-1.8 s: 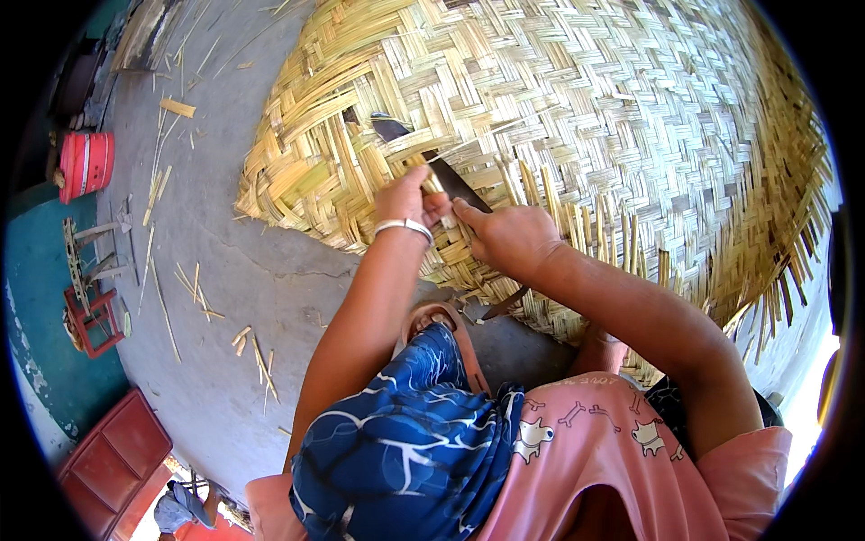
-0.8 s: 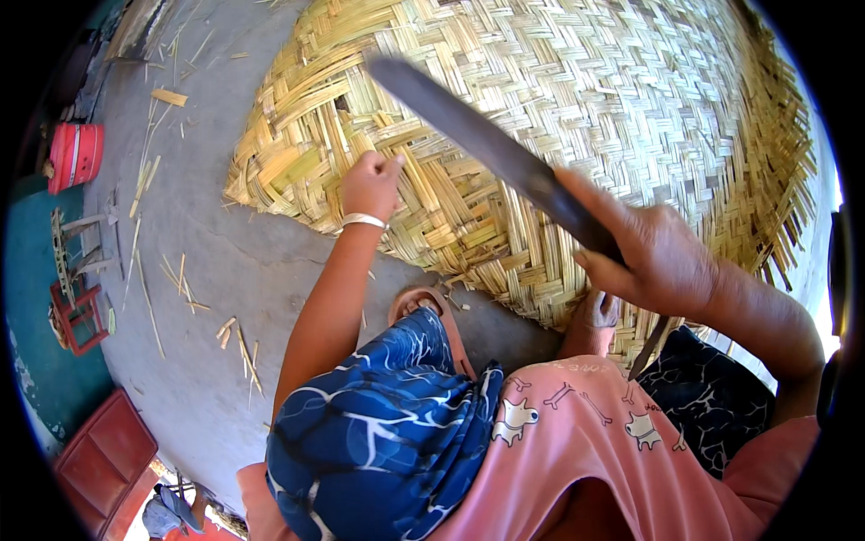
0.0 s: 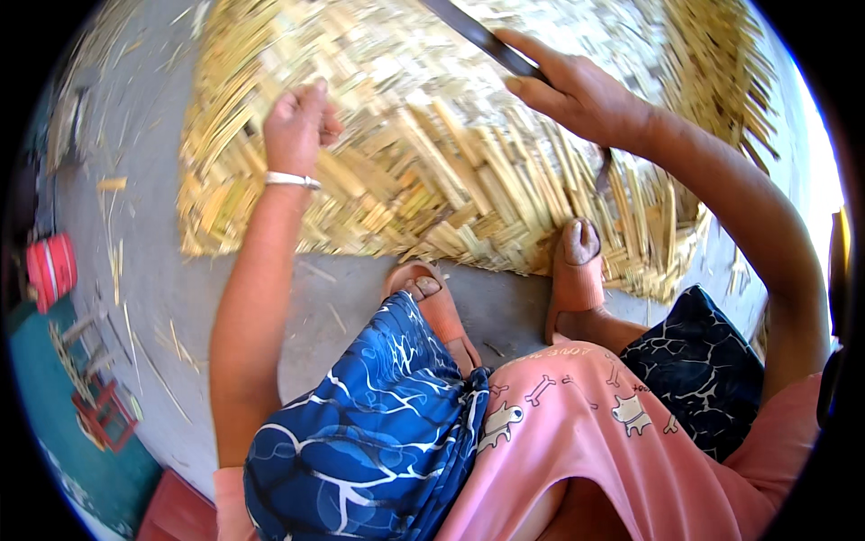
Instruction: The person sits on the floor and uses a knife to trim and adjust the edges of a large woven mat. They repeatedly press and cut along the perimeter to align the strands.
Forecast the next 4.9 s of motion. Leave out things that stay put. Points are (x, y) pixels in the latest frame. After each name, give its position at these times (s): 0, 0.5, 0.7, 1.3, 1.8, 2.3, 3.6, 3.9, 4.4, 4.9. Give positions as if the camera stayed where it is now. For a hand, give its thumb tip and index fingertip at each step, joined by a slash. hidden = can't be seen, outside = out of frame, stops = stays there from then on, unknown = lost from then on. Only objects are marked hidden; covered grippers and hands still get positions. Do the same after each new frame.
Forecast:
long curved dark knife: (503, 54) (574, 36) (642, 78) (723, 213) (729, 234) (710, 194) (639, 183) (641, 201) (643, 197) (642, 180)
left hand: (312, 82)/(316, 98) (449, 19)/(442, 18) (430, 42)/(426, 44) (404, 66)/(401, 70) (486, 70)/(475, 73) (649, 188)/(633, 165) (597, 266)/(611, 237) (604, 265)/(618, 239) (608, 261)/(623, 235) (599, 260)/(619, 231)
right hand: (509, 82)/(496, 33) (577, 55)/(573, 20) (638, 99)/(631, 58) (720, 251)/(732, 211) (715, 264)/(733, 247) (698, 236)/(712, 206) (656, 227)/(657, 196) (654, 236)/(654, 208) (652, 236)/(655, 205) (655, 229)/(656, 196)

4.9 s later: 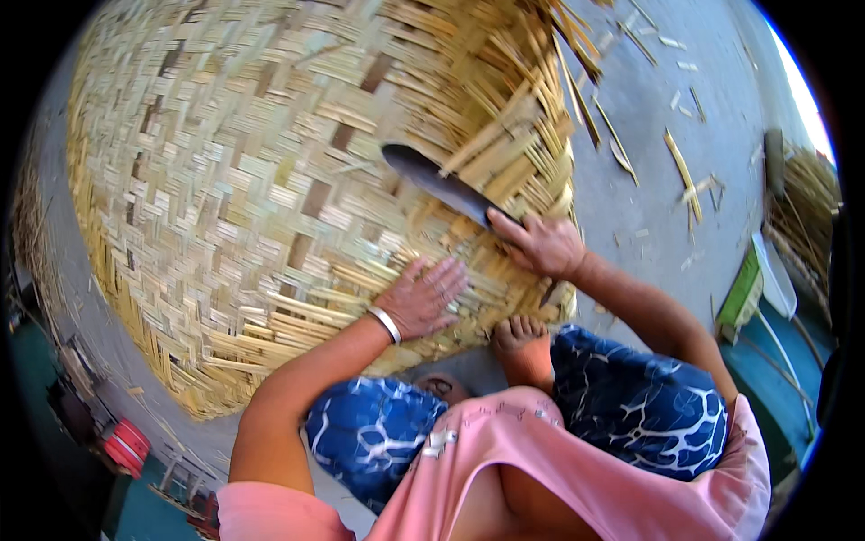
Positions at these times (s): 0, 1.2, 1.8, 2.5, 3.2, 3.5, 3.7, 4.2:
long curved dark knife: (468, 202) (546, 202) (337, 337) (307, 356) (273, 350) (271, 344) (270, 342) (308, 351)
left hand: (452, 319)/(463, 277) (453, 312)/(467, 272) (252, 354)/(231, 347) (246, 333)/(247, 336) (234, 328)/(241, 323) (241, 332)/(246, 333) (240, 323)/(246, 327) (252, 322)/(243, 337)
right hand: (514, 250)/(493, 214) (554, 263)/(552, 180) (416, 359)/(353, 325) (355, 372)/(314, 341) (291, 364)/(283, 337) (288, 357)/(279, 335) (290, 354)/(275, 332) (343, 366)/(326, 340)

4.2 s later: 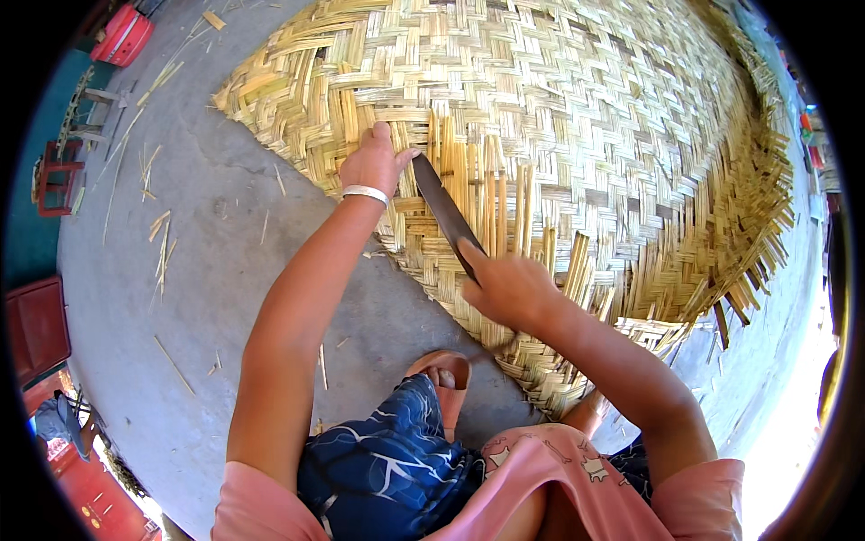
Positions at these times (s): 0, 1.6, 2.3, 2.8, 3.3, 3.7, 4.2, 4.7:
long curved dark knife: (457, 233) (458, 202) (447, 200) (448, 198) (446, 197) (470, 251) (514, 246) (473, 227)
left hand: (415, 151)/(383, 142) (410, 145)/(409, 155) (424, 149)/(412, 161) (429, 156)/(421, 167) (426, 154)/(413, 169) (428, 176)/(397, 177) (449, 163)/(448, 162) (433, 165)/(426, 174)
right hand: (475, 281)/(475, 248) (470, 229)/(465, 212) (454, 234)/(456, 213) (457, 238)/(456, 213) (456, 239)/(455, 212) (484, 298)/(482, 259) (540, 308)/(524, 263) (487, 265)/(485, 243)

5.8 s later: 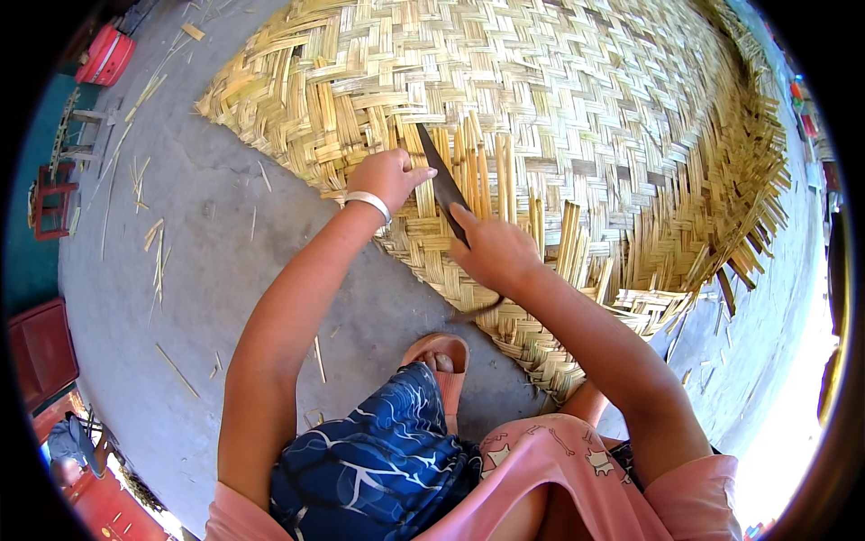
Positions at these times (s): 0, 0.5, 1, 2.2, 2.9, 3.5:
long curved dark knife: (451, 203) (527, 230) (476, 244) (460, 211) (469, 311) (486, 247)
left hand: (427, 175)/(397, 179) (427, 157)/(414, 152) (433, 176)/(429, 190) (448, 189)/(412, 197) (463, 165)/(457, 162) (447, 198)/(446, 208)
right hand: (460, 243)/(460, 210) (555, 290)/(542, 245) (507, 288)/(485, 262) (463, 246)/(467, 216) (519, 382)/(491, 319) (506, 290)/(496, 262)

